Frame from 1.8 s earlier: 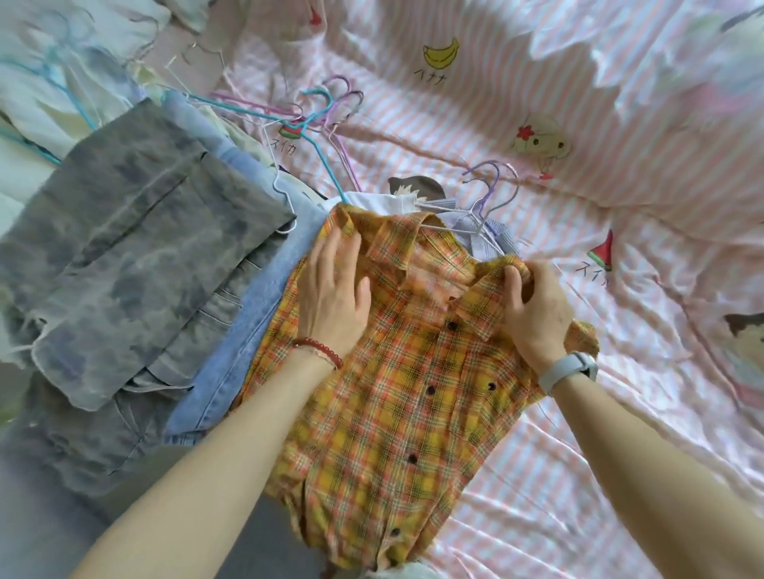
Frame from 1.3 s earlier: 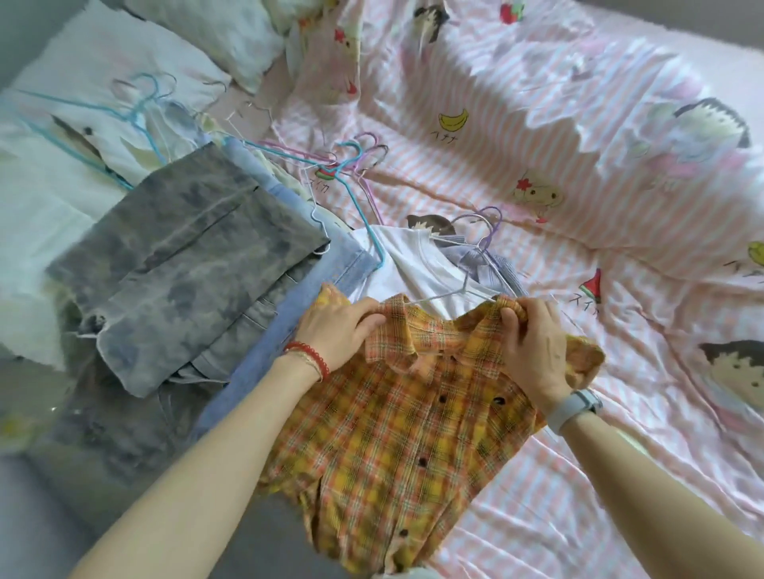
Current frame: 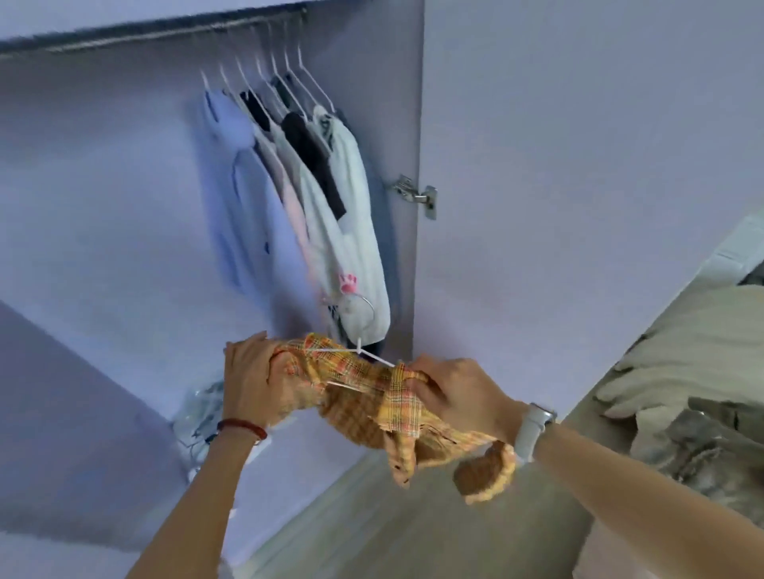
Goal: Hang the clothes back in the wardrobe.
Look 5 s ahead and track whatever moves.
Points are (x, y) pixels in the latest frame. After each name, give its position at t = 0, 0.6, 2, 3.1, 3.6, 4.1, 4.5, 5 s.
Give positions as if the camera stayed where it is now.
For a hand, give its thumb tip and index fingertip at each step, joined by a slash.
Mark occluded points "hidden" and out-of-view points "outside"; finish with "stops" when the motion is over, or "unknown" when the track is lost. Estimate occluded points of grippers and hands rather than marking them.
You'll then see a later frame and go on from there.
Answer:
yellow plaid shirt on hanger: (382, 412) (230, 352) (228, 244) (227, 212) stops
left hand: (281, 351)/(283, 354) (52, 207)/(33, 173) (21, 85)/outside (256, 268)/(239, 234) (580, 440)/(588, 413) outside outside outside
right hand: (407, 375)/(406, 366) (200, 230)/(213, 246) (205, 151)/(209, 141) (347, 266)/(351, 237) (688, 557)/(708, 540) outside outside outside

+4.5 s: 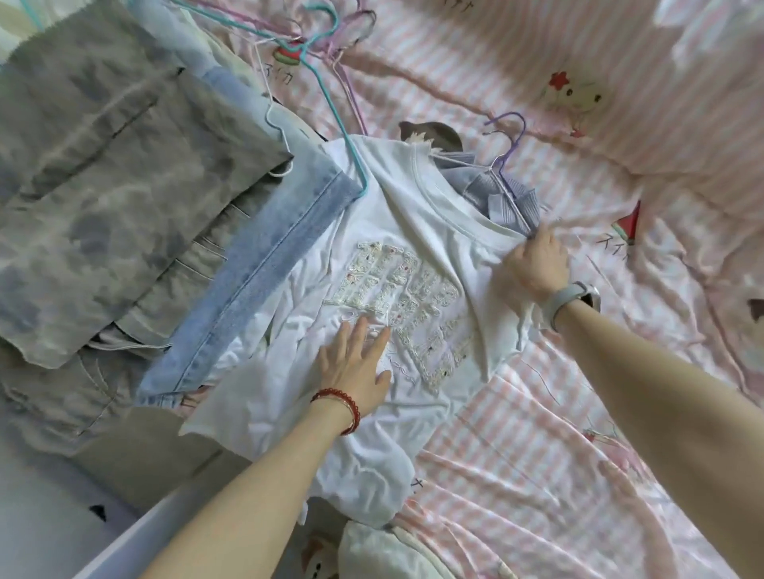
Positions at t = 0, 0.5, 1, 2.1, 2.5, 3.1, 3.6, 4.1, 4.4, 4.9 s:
white embellished top on hanger: (394, 328) (389, 325) (391, 341) (401, 359) (370, 398) outside outside outside outside outside
left hand: (384, 367)/(386, 323) (382, 364)/(385, 322) (383, 310)/(384, 286) (447, 228)/(429, 232) (280, 376)/(282, 389) outside outside unknown
right hand: (524, 247)/(537, 230) (526, 228)/(523, 219) (528, 251)/(519, 251) (594, 276)/(587, 290) (450, 294)/(454, 291) outside outside unknown

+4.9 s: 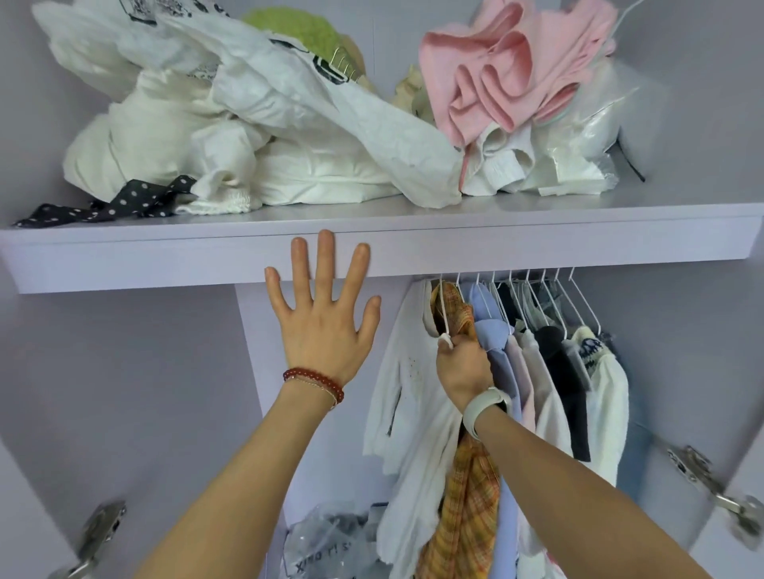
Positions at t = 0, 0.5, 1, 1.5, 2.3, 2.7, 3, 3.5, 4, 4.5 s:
white embellished top on hanger: (412, 418) (456, 457) stops
left hand: (370, 293)/(357, 242) (366, 307)/(356, 245) outside unknown
right hand: (445, 335)/(448, 348) (471, 390)/(476, 354) outside unknown

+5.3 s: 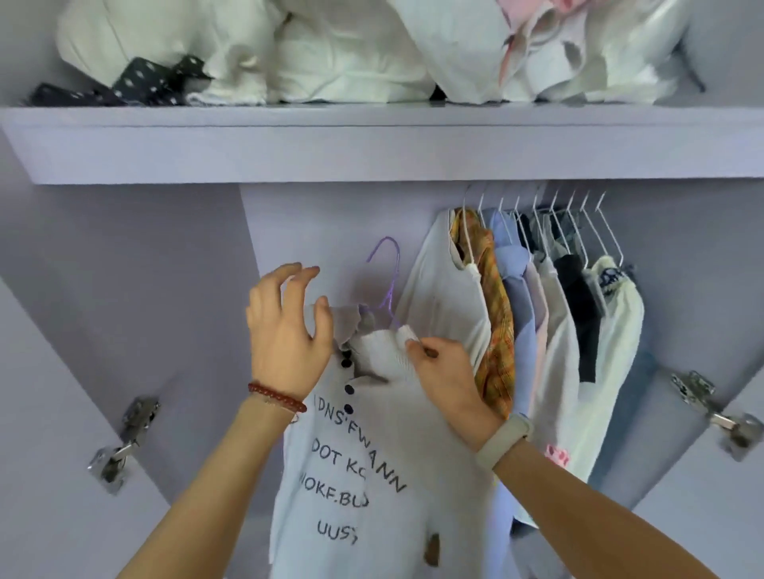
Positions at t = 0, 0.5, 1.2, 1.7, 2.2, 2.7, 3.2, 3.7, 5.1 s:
grey lettered top on purple hanger: (382, 466) (415, 344) (432, 368) (418, 339) (431, 328) (432, 334) stops
left hand: (319, 295)/(314, 268) (365, 198)/(351, 136) (367, 196)/(354, 133) (369, 196)/(354, 134) (371, 197)/(354, 134) (366, 204)/(354, 133) (529, 475)/(534, 427) unknown
right hand: (409, 340)/(430, 366) (438, 240)/(433, 262) (450, 284)/(448, 291) (451, 244)/(453, 243) (452, 234)/(452, 241) (473, 300)/(473, 270) outside/(681, 536) unknown

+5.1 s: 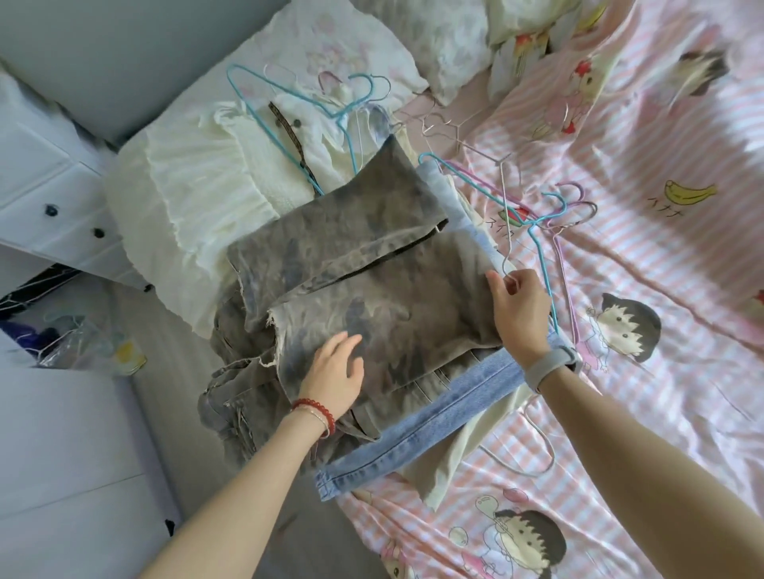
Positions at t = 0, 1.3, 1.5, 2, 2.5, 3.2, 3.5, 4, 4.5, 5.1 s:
camouflage trousers on hanger: (370, 298) (263, 432) (224, 501) outside outside outside outside outside outside outside
left hand: (359, 353)/(358, 329) (67, 578)/outside outside unknown
right hand: (493, 270)/(505, 286) (268, 284)/(258, 247) (184, 360)/(163, 315) outside unknown

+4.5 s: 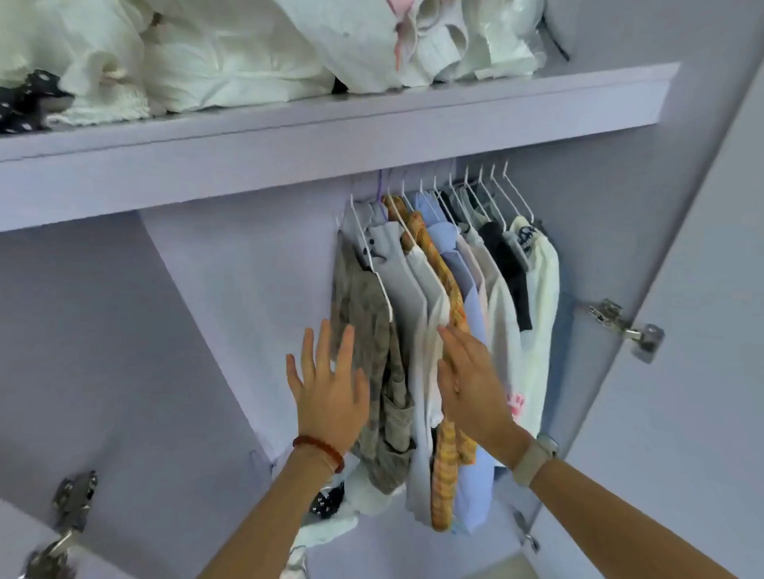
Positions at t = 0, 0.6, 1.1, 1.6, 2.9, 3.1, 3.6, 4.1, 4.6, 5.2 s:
left hand: (358, 368)/(349, 325) outside unknown
right hand: (442, 359)/(439, 330) outside unknown

